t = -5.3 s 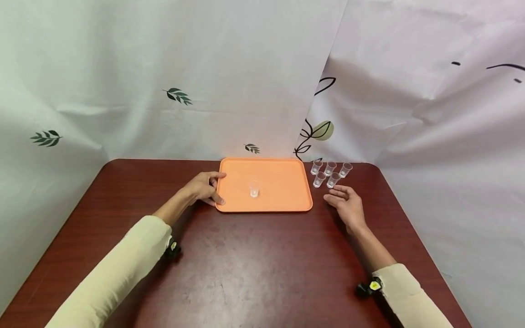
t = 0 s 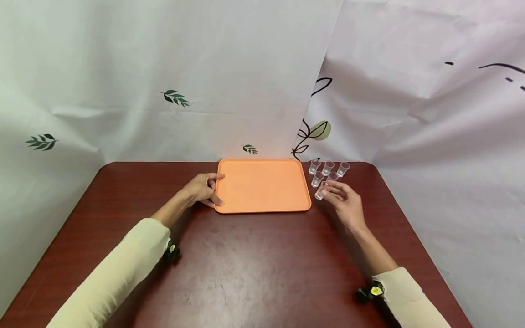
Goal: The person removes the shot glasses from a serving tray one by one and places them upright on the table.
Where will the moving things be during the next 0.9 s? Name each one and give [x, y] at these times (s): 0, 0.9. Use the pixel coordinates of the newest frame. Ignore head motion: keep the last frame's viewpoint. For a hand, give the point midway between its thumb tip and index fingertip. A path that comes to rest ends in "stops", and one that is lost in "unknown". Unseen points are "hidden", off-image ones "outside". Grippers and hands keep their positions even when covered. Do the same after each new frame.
clear shot glass: [322, 190] [346, 182]
right hand: [323, 188] [348, 177]

